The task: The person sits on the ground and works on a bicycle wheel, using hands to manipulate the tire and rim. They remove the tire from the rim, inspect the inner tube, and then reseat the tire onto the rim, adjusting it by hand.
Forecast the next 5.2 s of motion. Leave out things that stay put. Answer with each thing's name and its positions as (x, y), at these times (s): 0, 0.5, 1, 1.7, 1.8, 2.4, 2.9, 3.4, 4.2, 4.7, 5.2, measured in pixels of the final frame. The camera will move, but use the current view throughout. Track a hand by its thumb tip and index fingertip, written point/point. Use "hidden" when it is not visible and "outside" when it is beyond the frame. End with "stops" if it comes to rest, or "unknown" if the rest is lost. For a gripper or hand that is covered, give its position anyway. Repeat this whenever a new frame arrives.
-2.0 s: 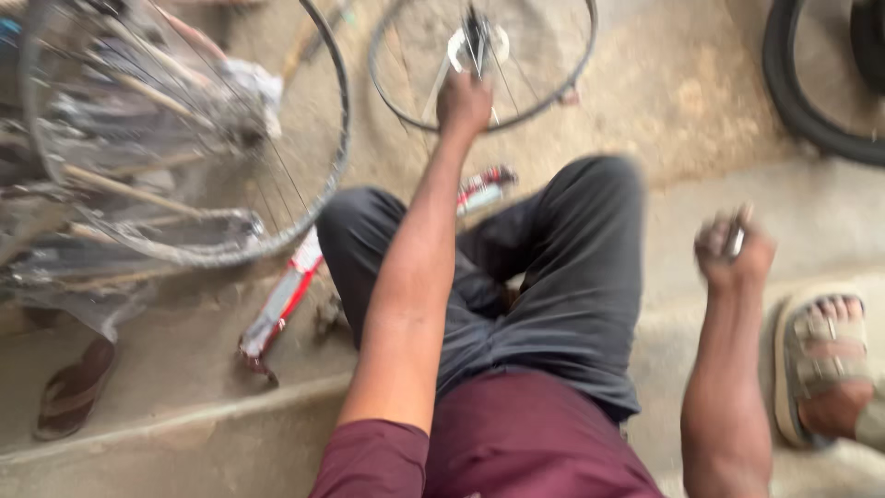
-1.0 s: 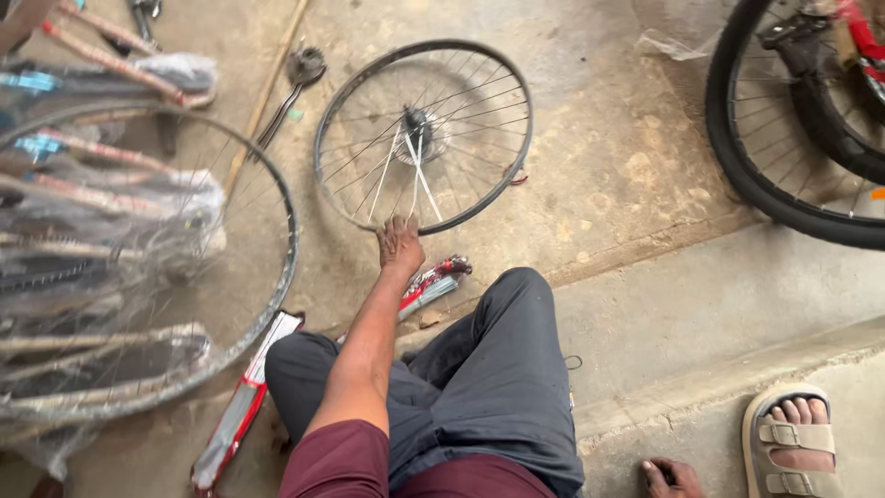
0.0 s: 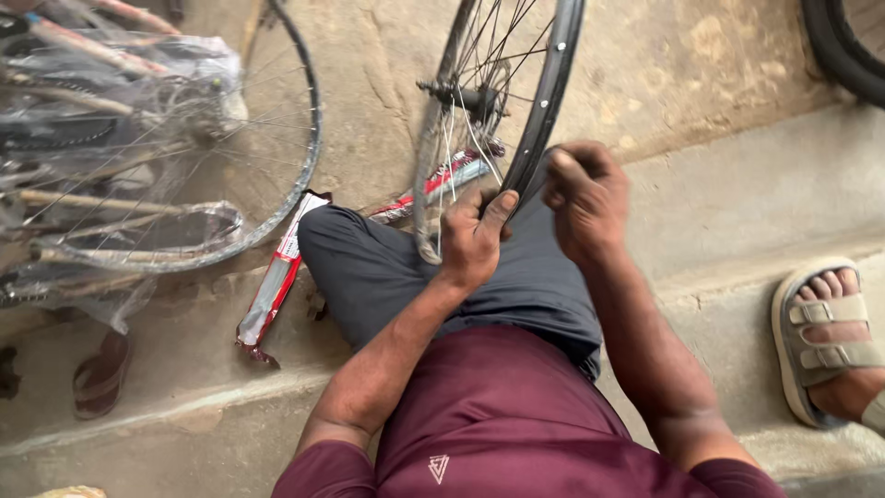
black spoked bicycle wheel with disc rotor: (491, 100) (437, 104) (438, 116) (415, 124) (418, 124) (412, 118) (414, 117) (403, 119) (414, 125) stops
tiny silver spoke nipple: hidden hidden hidden (447, 165) (427, 163) hidden hidden (474, 165) hidden hidden hidden
left hand: (512, 195)/(510, 200) (404, 169)/(413, 135) (406, 145)/(436, 155) (385, 134)/(414, 147) (386, 135)/(413, 146) (400, 137)/(419, 143) (375, 135)/(419, 158) (379, 142)/(402, 157) (369, 127)/(410, 139) (369, 131)/(411, 144) (379, 129)/(414, 147)
right hand: (564, 157)/(565, 159) (459, 154)/(457, 156) (457, 154)/(457, 145) (454, 173)/(448, 157) (433, 166)/(426, 163) (393, 163)/(390, 153) (474, 132)/(477, 129) (480, 168)/(477, 152) (405, 145)/(404, 133) (407, 146)/(404, 139) (399, 146)/(403, 141)

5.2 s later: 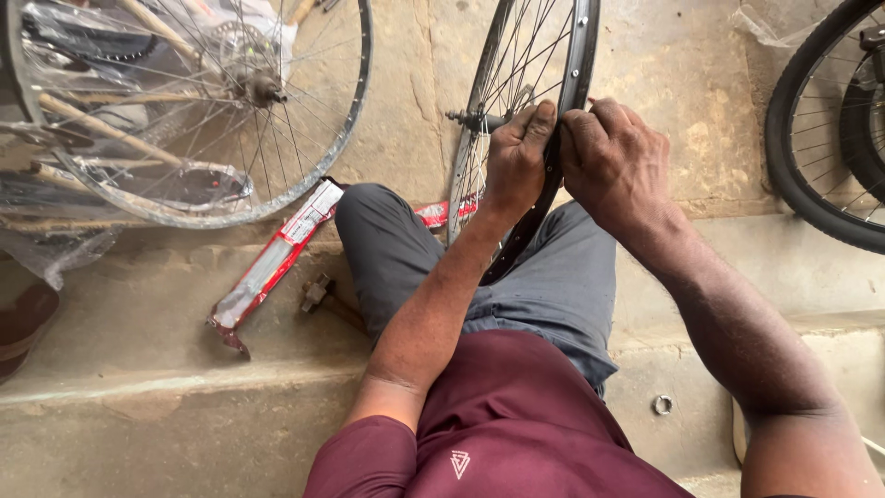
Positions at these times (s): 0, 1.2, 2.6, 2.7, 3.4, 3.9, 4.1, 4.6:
left hand: (547, 108)/(562, 134) (556, 120)/(575, 124) (540, 116)/(562, 124) (539, 117)/(561, 121) (539, 119)/(556, 117) stops
right hand: (566, 126)/(570, 123) (587, 131)/(586, 122) (568, 140)/(576, 129) (568, 135)/(578, 126) (557, 134)/(574, 116) (558, 133)/(559, 116) (555, 133)/(566, 116) (551, 136)/(529, 105)

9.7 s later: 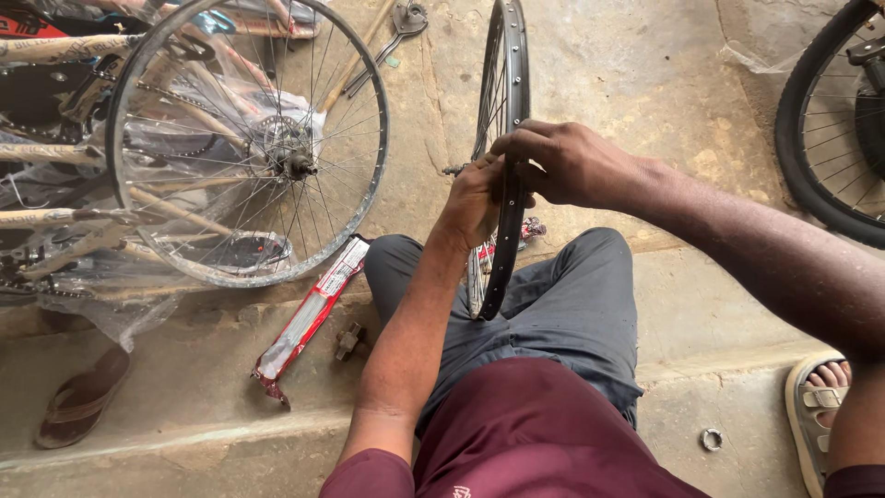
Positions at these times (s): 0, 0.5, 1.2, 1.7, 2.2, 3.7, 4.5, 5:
black spoked bicycle wheel with disc rotor: (499, 160) (502, 160) (509, 156) (497, 166) (493, 165) (488, 171) (481, 164) (488, 164)
left hand: (500, 153)/(520, 160) (508, 150)/(523, 161) (515, 154)/(530, 166) (510, 158)/(530, 168) (507, 154)/(520, 166) (495, 156)/(516, 164) (472, 174)/(491, 160) (478, 194)/(494, 211)
right hand: (510, 170)/(496, 149) (644, 167)/(644, 156) (665, 267)/(667, 258) (608, 244)/(609, 240) (565, 252)/(561, 249) (527, 267)/(526, 264) (511, 244)/(514, 241) (524, 233)/(521, 237)

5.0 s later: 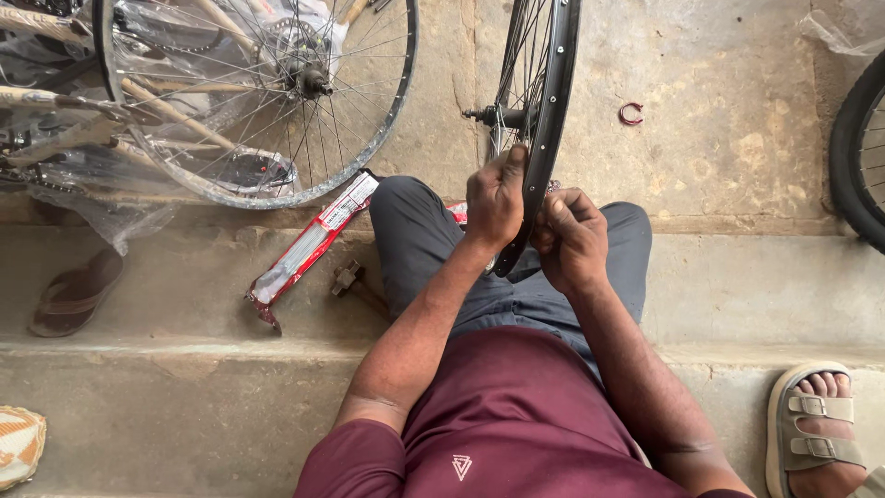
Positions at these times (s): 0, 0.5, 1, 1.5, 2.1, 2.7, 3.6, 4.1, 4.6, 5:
left hand: (515, 150)/(527, 171) (531, 181)/(532, 191) (534, 138)/(563, 151) (532, 133)/(559, 144) (546, 125)/(567, 129) (547, 119)/(569, 129) (544, 121)/(561, 125) (541, 123)/(562, 121) (549, 125)/(570, 127) (549, 126)/(569, 121)
right hand: (557, 203)/(552, 206) (538, 219)/(529, 219) (541, 212)/(535, 211) (588, 198)/(588, 186) (585, 153)/(586, 143) (587, 149)/(588, 139) (564, 146)/(570, 135) (558, 137)/(574, 136) (563, 143)/(573, 133) (565, 149)/(567, 132)

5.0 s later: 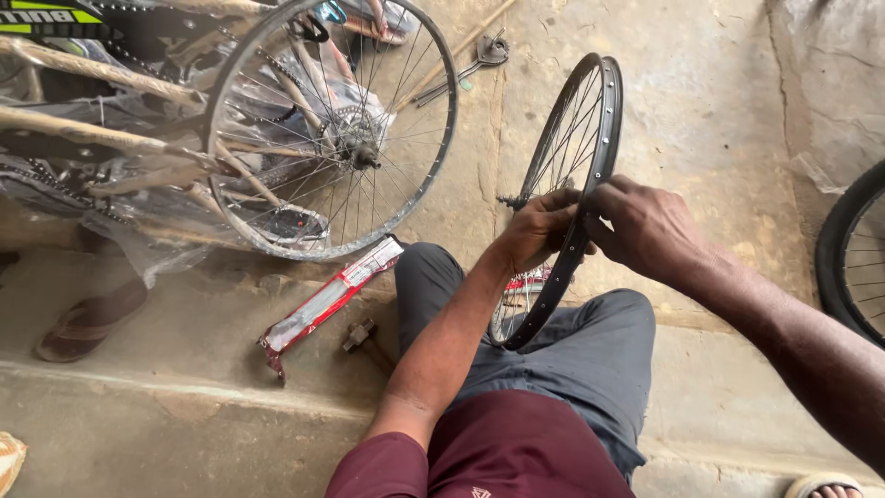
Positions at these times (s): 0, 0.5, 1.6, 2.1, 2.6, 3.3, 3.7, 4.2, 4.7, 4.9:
black spoked bicycle wheel with disc rotor: (557, 202) (555, 200) (563, 205) (587, 213) (636, 261) (583, 302) (585, 287) (585, 293) (581, 288) (580, 287)
left hand: (572, 202)/(589, 201) (574, 199)/(596, 203) (587, 199)/(609, 207) (619, 221)/(640, 227) (717, 307)/(709, 327) (623, 404)/(618, 402) (623, 395)/(611, 393) (619, 397)/(609, 396) (616, 394)/(605, 392) (619, 390)/(605, 389)
right hand: (589, 222)/(591, 208) (587, 220)/(590, 209) (598, 221)/(599, 219) (629, 243)/(635, 236) (712, 331)/(723, 322) (625, 414)/(631, 412) (622, 405)/(629, 406) (623, 409)/(634, 411) (677, 424)/(679, 408) (683, 437)/(681, 425)

